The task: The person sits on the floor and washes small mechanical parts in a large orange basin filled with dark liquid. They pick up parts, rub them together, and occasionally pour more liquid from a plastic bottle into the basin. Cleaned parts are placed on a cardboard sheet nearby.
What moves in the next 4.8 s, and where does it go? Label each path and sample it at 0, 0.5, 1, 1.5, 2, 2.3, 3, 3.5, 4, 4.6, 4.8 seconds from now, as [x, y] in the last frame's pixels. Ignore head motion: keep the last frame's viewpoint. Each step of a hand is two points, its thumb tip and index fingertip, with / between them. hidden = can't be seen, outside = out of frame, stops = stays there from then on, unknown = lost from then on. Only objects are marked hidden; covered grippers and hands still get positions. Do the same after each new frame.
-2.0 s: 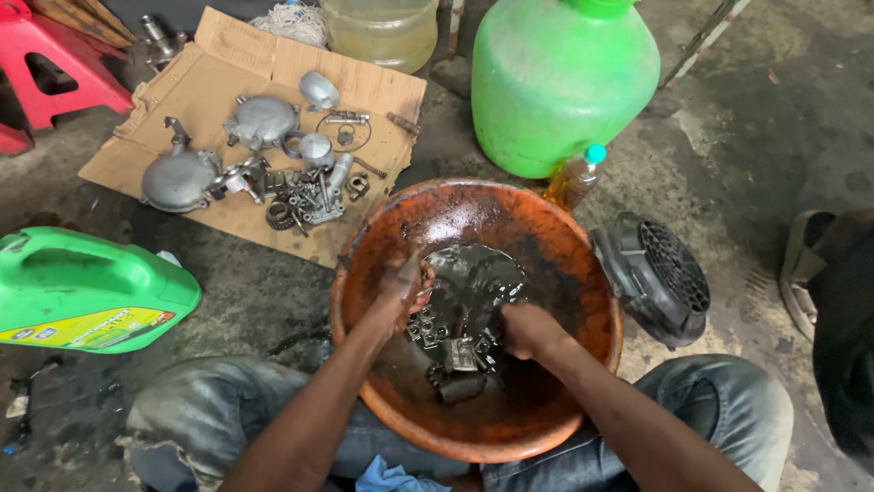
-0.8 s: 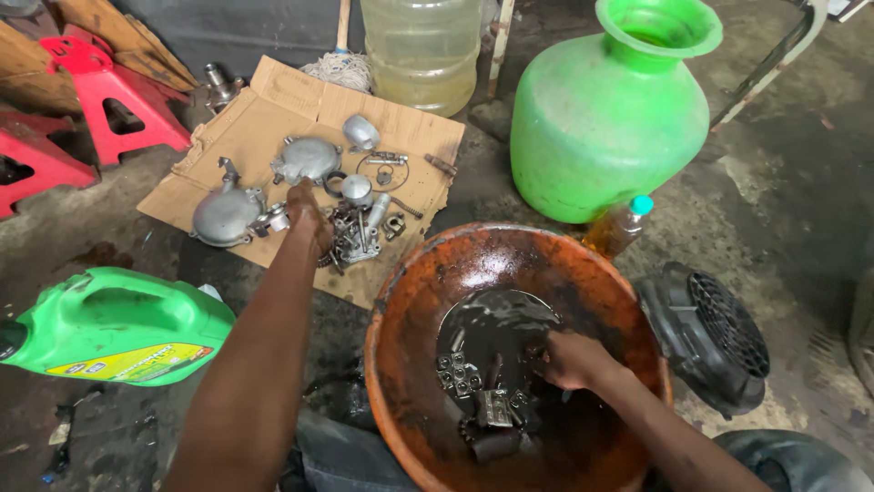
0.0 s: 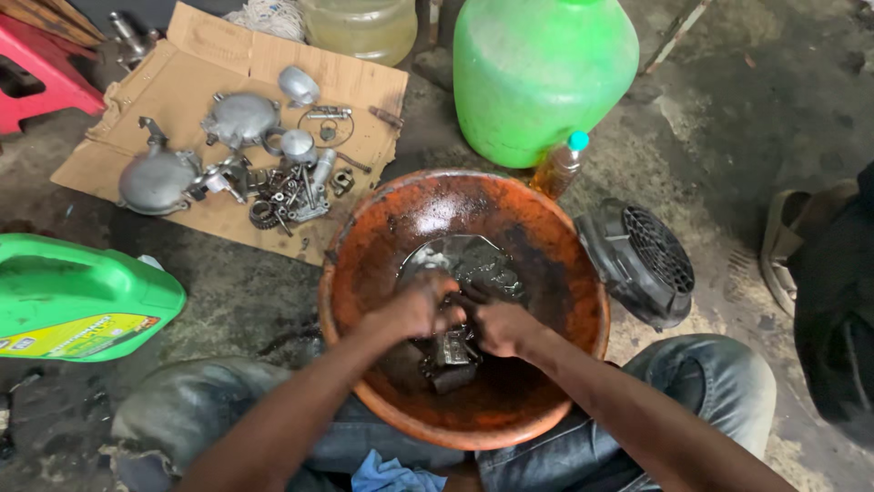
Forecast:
dark metal cylinder: [453, 377] [453, 377] [453, 377] [453, 377] [453, 377] [453, 377] [461, 376] [456, 345] stops
left hand: [459, 317]/[456, 294] [408, 346]/[418, 333] [433, 355]/[439, 344] [434, 357]/[438, 342] [440, 307]/[453, 303] [444, 359]/[449, 350] [440, 369]/[444, 362] [440, 310]/[446, 311] [444, 296]/[448, 294] [446, 277]/[451, 285] [440, 277]/[449, 287]
right hand: [479, 335]/[451, 299] [490, 342]/[488, 325] [494, 349]/[472, 341] [492, 351]/[471, 346] [481, 366]/[464, 351] [474, 342]/[462, 326] [476, 281]/[462, 283] [475, 301]/[466, 298] [472, 309]/[471, 300] [467, 284]/[466, 286] [458, 281]/[457, 278]

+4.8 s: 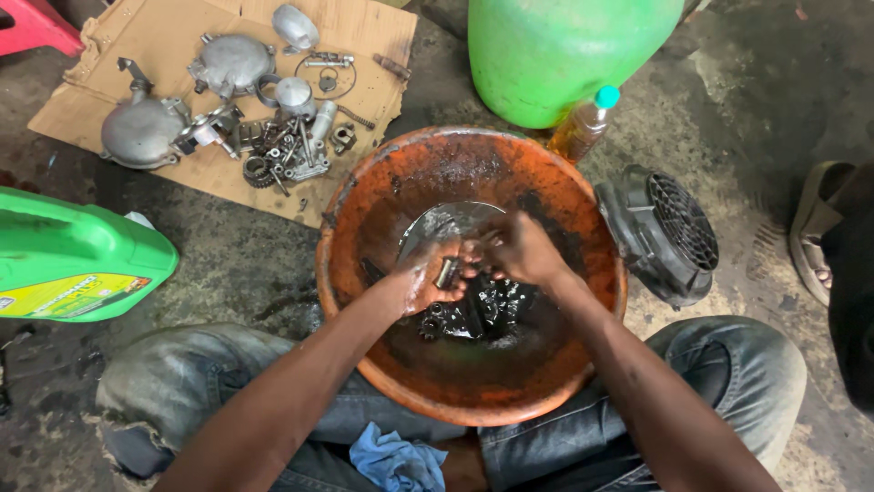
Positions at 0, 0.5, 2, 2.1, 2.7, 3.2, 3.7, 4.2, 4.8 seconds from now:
bunch of short steel sleeves: [447, 272] [404, 232] [413, 241] [413, 241] [420, 247] [421, 249] [421, 250] [420, 251] [413, 235]
dark metal cylinder: [474, 316] hidden [499, 326] [458, 345] stops
left hand: [458, 245]/[468, 255] [421, 221]/[422, 227] [430, 209]/[424, 220] [426, 211]/[422, 226] [437, 217]/[428, 232] [436, 222]/[435, 232] [432, 219]/[434, 235] [434, 220]/[434, 235] [422, 204]/[422, 222]
right hand: [479, 250]/[477, 246] [449, 297]/[456, 279] [500, 305]/[497, 300] [482, 321]/[477, 312] [483, 324]/[461, 304] [489, 329]/[481, 312] [481, 337]/[479, 305] [493, 330]/[488, 303] [477, 320]/[482, 251]

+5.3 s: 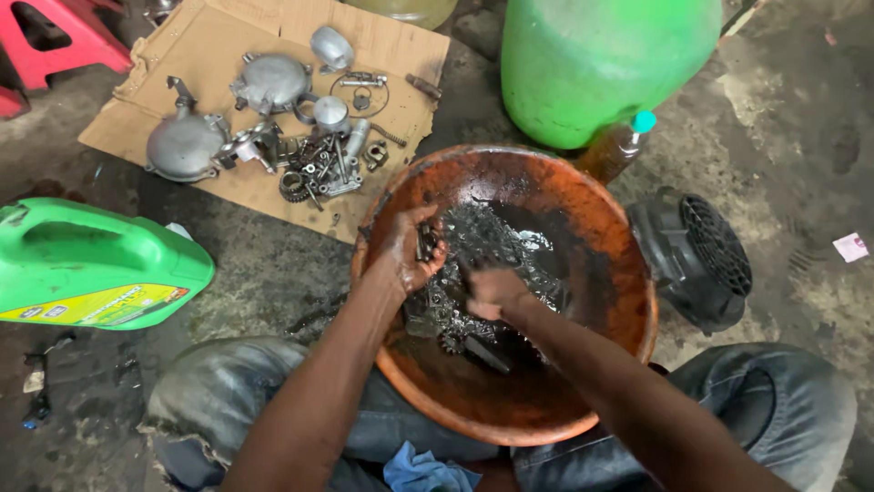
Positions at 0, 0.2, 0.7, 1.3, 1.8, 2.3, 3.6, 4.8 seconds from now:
plastic bottle of amber liquid with teal cap: [615, 149] [615, 149] [615, 149] [615, 149] [615, 149] [615, 149] [618, 147] [589, 149]
bunch of short steel sleeves: [426, 242] [418, 240] [421, 245] [425, 250] [438, 253] [427, 248] [444, 233] [457, 243]
dark metal cylinder: [488, 355] [488, 355] [488, 355] [503, 356] [510, 350] stops
left hand: [432, 211]/[430, 221] [424, 205]/[422, 218] [428, 210]/[427, 224] [431, 215]/[431, 234] [448, 231]/[454, 229] [437, 218]/[440, 230] [441, 205]/[467, 207] [469, 224]/[483, 213]
right hand: [460, 293]/[459, 245] [483, 318]/[475, 297] [506, 281]/[491, 236] [515, 357]/[512, 363] [539, 291]/[522, 287] [532, 269]/[521, 252] [608, 175]/[596, 172] [568, 154]/[548, 149]

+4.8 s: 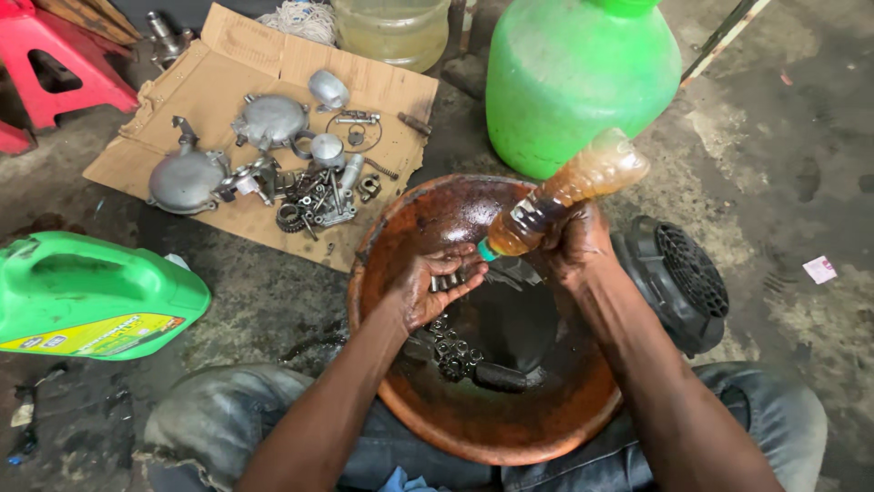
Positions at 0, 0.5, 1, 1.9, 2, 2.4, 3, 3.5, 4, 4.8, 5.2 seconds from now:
plastic bottle of amber liquid with teal cap: [563, 195] [545, 205] [547, 208] [545, 205] [555, 194] [626, 179] [593, 185] stops
bunch of short steel sleeves: [445, 279] [441, 285] [451, 285] [460, 288] [474, 272] [472, 274] [451, 276] [471, 272] [411, 226] [331, 200] [291, 187]
left hand: [457, 261]/[471, 250] [445, 246]/[448, 267] [445, 257]/[463, 267] [466, 232]/[461, 272] [482, 237]/[480, 259] [483, 245]/[481, 255] [452, 278]/[464, 269] [470, 291]/[484, 261] [420, 235]/[428, 216] [286, 136]/[284, 146] [386, 235]/[390, 233]
right hand: [547, 198]/[528, 193] [534, 206]/[534, 201] [532, 224]/[527, 198] [571, 195]/[563, 194] [588, 186]/[568, 189] [651, 165]/[626, 153] [546, 243]/[533, 248] [506, 293]/[511, 281] [511, 302]/[508, 288] [505, 309]/[502, 296] [494, 320]/[486, 299]

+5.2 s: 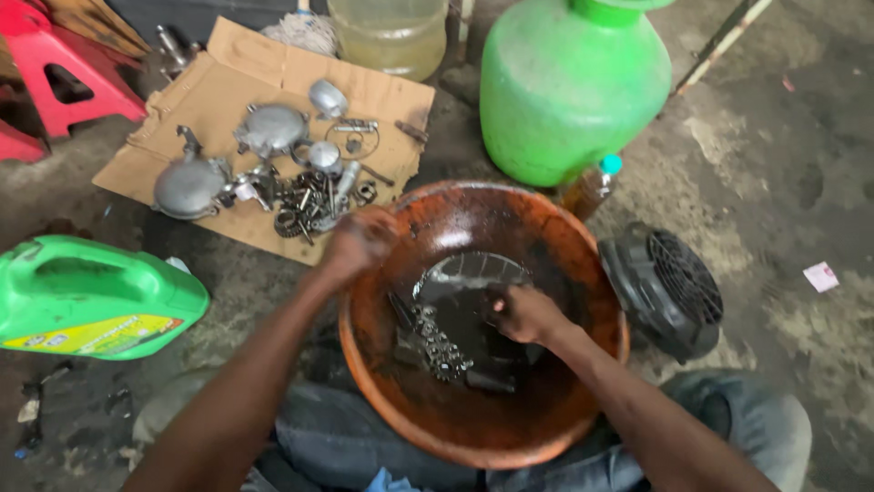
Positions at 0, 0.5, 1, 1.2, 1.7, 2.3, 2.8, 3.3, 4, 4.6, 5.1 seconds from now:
handful of small nuts and washers: hidden hidden [485, 307] [467, 298] [421, 283] [427, 276] [427, 276] [438, 284] stops
left hand: [387, 236]/[391, 233] [425, 339]/[439, 322] [429, 348]/[438, 339] [458, 299]/[463, 303] [434, 272]/[442, 272] [438, 269]/[443, 261] [440, 271]/[447, 258] [445, 280]/[452, 269] [443, 279]/[455, 264] [447, 291]/[454, 250] [452, 295]/[458, 253]
right hand: [491, 319]/[485, 298] [474, 367]/[451, 341] [483, 315]/[478, 308] [479, 293]/[469, 287] [424, 372]/[413, 335] [480, 353]/[479, 326] [510, 316]/[504, 303] [480, 284]/[477, 254] [494, 283]/[480, 259] [506, 293]/[490, 277] [503, 286]/[477, 268]

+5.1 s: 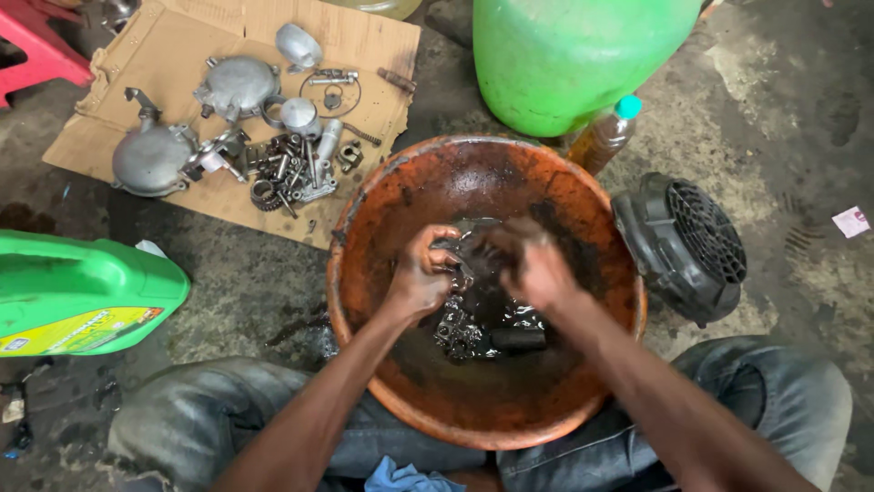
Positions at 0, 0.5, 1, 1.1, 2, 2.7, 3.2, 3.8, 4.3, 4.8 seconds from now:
left hand: [458, 275]/[462, 228] [469, 276]/[464, 234] [448, 279]/[456, 230] [444, 280]/[452, 230] [462, 285]/[459, 236] [450, 253]/[460, 249] [459, 266]/[476, 245] [458, 256]/[464, 249] [468, 258]/[475, 247] [462, 253]/[484, 245]
right hand: [517, 267]/[486, 248] [533, 265]/[543, 256] [525, 259]/[502, 246] [523, 272]/[500, 249] [522, 266]/[490, 252] [520, 262]/[498, 240] [527, 285]/[545, 278] [491, 270]/[483, 242] [478, 268]/[475, 260] [483, 270]/[478, 265]

